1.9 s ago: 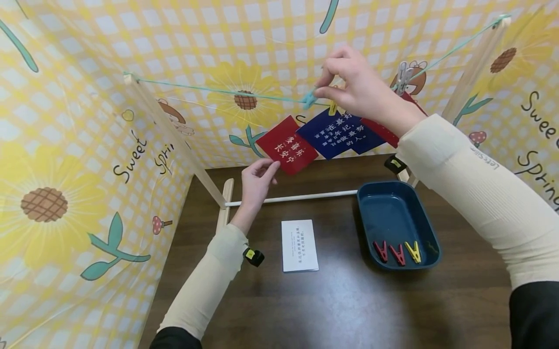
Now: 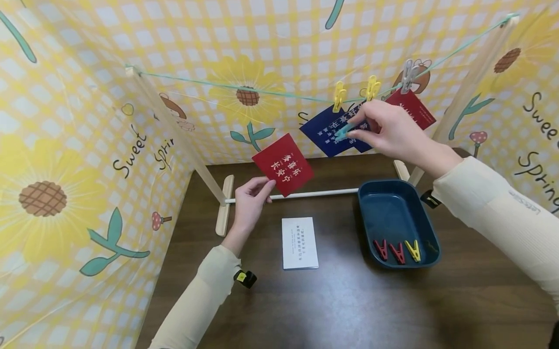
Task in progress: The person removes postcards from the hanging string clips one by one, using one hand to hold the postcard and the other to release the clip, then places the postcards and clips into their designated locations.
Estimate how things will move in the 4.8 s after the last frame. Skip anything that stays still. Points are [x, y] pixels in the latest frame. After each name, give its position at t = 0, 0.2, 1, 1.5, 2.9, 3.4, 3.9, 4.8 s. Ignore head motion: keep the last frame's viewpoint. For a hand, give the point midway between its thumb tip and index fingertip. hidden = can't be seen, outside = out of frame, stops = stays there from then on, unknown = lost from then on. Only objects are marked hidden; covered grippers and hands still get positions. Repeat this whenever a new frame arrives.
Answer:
red postcard with white text: [283, 165] [284, 167] [290, 180] [295, 195] [294, 223] [295, 229] [297, 233] [299, 238]
teal clothespin: [343, 133] [346, 138] [359, 157] [365, 173] [374, 202] [377, 211] [379, 215] [379, 218]
left hand: [265, 181] [266, 183] [268, 192] [271, 201] [272, 223] [273, 230] [275, 234] [277, 238]
right hand: [341, 132] [344, 138] [352, 158] [358, 170] [363, 199] [365, 206] [367, 211] [368, 212]

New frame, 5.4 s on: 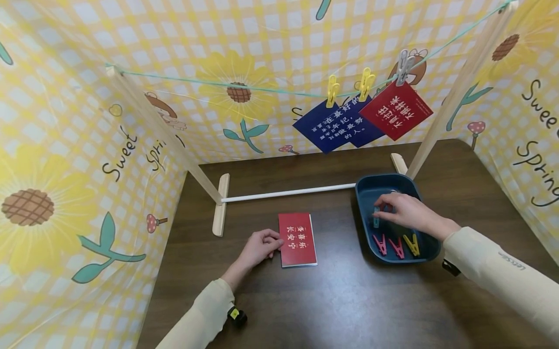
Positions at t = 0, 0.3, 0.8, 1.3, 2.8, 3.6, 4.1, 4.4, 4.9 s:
left hand: [273, 239] [273, 238] [273, 239] [272, 238] [271, 238] [270, 239] [270, 241] [267, 237] [271, 218]
right hand: [363, 212] [363, 214] [361, 216] [360, 215] [359, 213] [359, 207] [367, 203] [371, 204] [359, 199]

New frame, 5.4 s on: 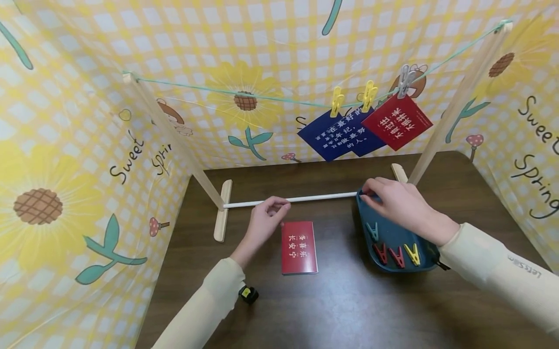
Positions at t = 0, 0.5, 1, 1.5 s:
left hand: [281, 204] [290, 180] [301, 158] unknown
right hand: [353, 196] [344, 172] [332, 136] unknown

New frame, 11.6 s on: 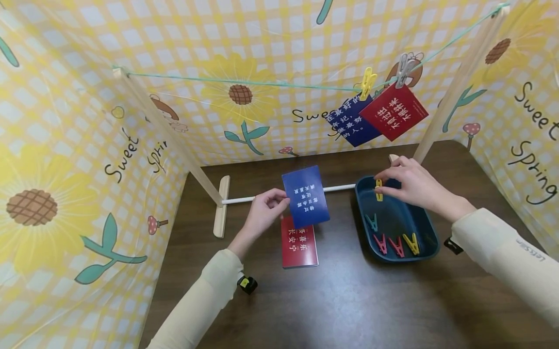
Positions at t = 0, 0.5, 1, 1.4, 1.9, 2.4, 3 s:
blue postcard with small white text: [306, 197] [305, 205] [301, 214] [299, 220] [296, 228] [298, 238] [298, 240]
yellow clothespin: [379, 190] [380, 196] [382, 202] [383, 204] [384, 208] [385, 212] [385, 216]
left hand: [281, 199] [281, 206] [276, 212] [273, 216] [271, 223] [274, 231] [273, 234]
right hand: [365, 187] [366, 193] [369, 198] [369, 201] [370, 204] [370, 208] [371, 211]

